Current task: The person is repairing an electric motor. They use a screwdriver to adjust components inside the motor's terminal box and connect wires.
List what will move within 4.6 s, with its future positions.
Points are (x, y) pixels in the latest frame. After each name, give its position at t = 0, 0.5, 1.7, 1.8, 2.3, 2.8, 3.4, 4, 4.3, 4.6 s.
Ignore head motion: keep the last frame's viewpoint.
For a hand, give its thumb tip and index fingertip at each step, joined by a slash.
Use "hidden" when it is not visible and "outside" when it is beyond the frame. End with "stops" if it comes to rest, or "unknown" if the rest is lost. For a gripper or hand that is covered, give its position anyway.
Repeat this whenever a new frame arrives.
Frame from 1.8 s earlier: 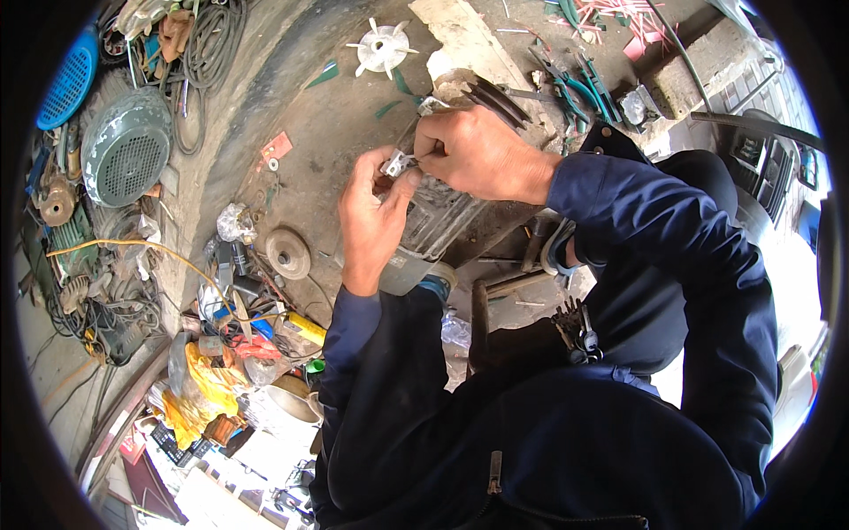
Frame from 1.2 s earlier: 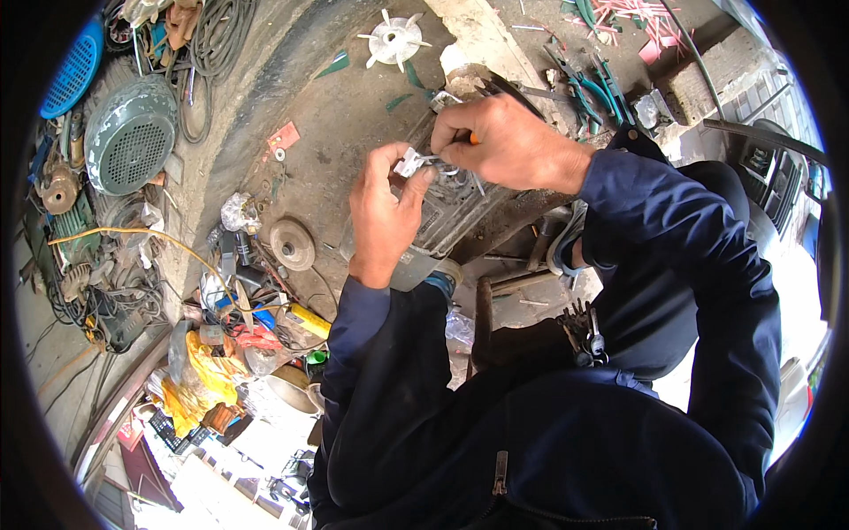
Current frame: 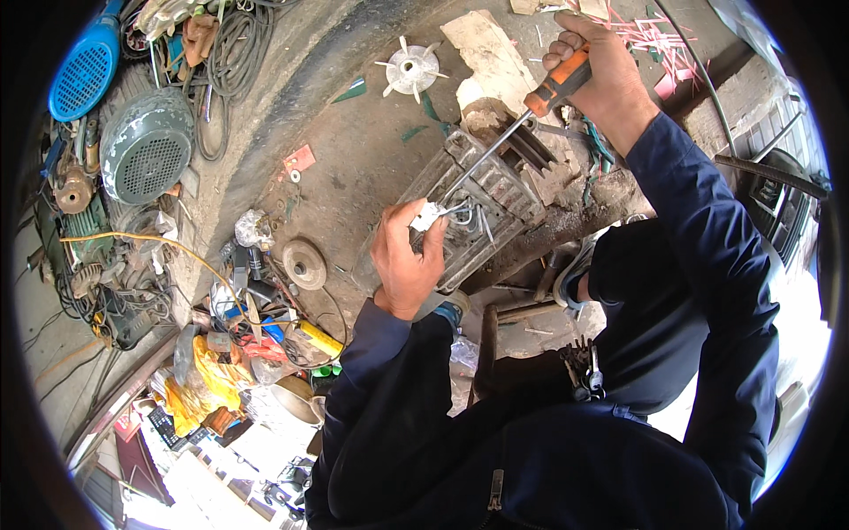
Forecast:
right hand: (561, 18)/(572, 29) (558, 19)/(566, 29) (552, 71)/(556, 72) (553, 77)/(557, 71) (551, 76)/(549, 71) (551, 82)/(552, 73) (550, 80)/(555, 71) (547, 83)/(555, 82) (552, 77)/(554, 74) (554, 77)/(554, 73)

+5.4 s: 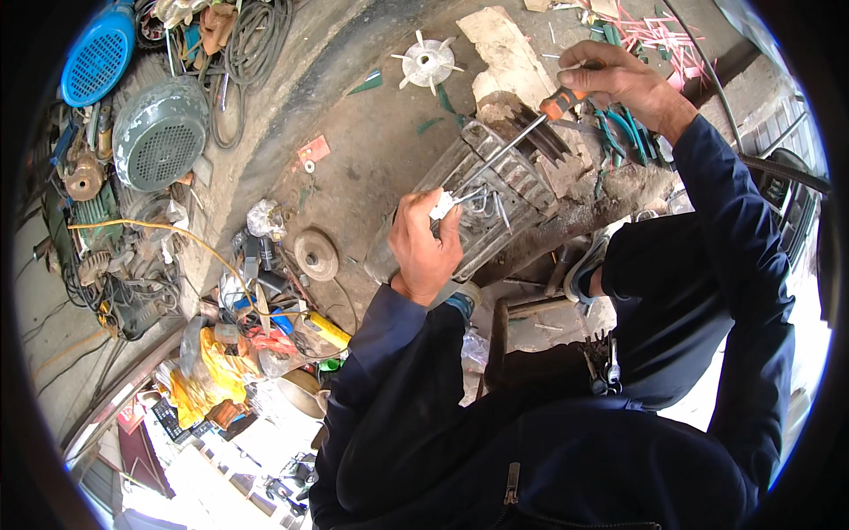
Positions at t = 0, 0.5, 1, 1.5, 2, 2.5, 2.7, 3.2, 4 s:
orange and black handled screwdriver: (553, 107) (555, 110) (667, 60) (531, 163) (514, 171) (529, 199) (524, 176) (541, 169) hidden
white terminal block with wires: (443, 204) (443, 204) (432, 191) (429, 180) (434, 180) (427, 179) (429, 170) (447, 189) (447, 189)
left hand: (458, 205)/(437, 189) (458, 205)/(437, 189) (451, 201)/(433, 170) (444, 182)/(441, 160) (447, 181)/(454, 168) (438, 175)/(446, 165) (438, 165)/(444, 160) (427, 208)/(407, 187) (394, 245)/(385, 230)
right hand: (562, 80)/(565, 76) (564, 77)/(574, 75) (677, 5)/outside (504, 181)/(505, 171) (490, 181)/(494, 174) (512, 216)/(499, 201) (499, 201)/(497, 192) (519, 190)/(509, 171) (557, 146)/(563, 122)

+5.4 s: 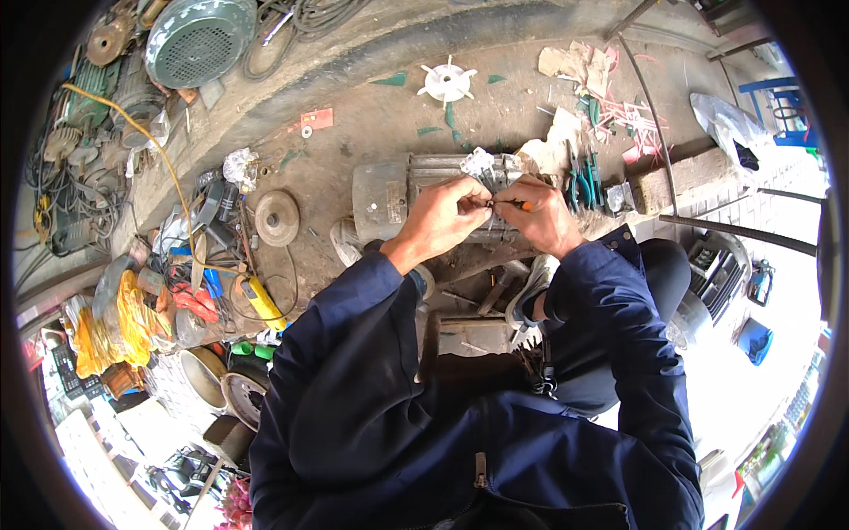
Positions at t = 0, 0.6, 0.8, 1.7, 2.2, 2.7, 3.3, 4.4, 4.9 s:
left hand: (486, 211)/(482, 199) (479, 206)/(477, 203) (476, 207)/(474, 204) (492, 190)/(476, 162) (488, 187)/(488, 167) (489, 192)/(492, 152) (482, 190)/(474, 156) (477, 182)/(477, 161) (473, 180)/(474, 157)
right hand: (503, 208)/(502, 199) (499, 200)/(499, 195) (498, 199)/(497, 194) (507, 200)/(507, 190) (506, 200)/(509, 192) (505, 197)/(507, 190) (500, 196)/(501, 185) (488, 183)/(506, 178) (498, 197)/(506, 189)

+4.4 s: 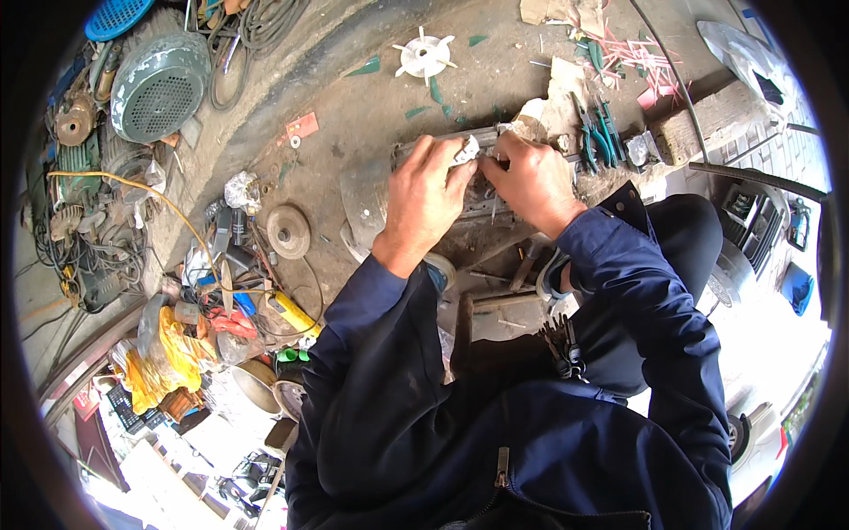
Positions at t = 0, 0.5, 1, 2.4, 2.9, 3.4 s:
right hand: (484, 162)/(504, 152) (498, 176)/(505, 166) (496, 176)/(497, 167) (489, 173)/(489, 165) (491, 170)/(489, 163) (488, 166)/(487, 157)

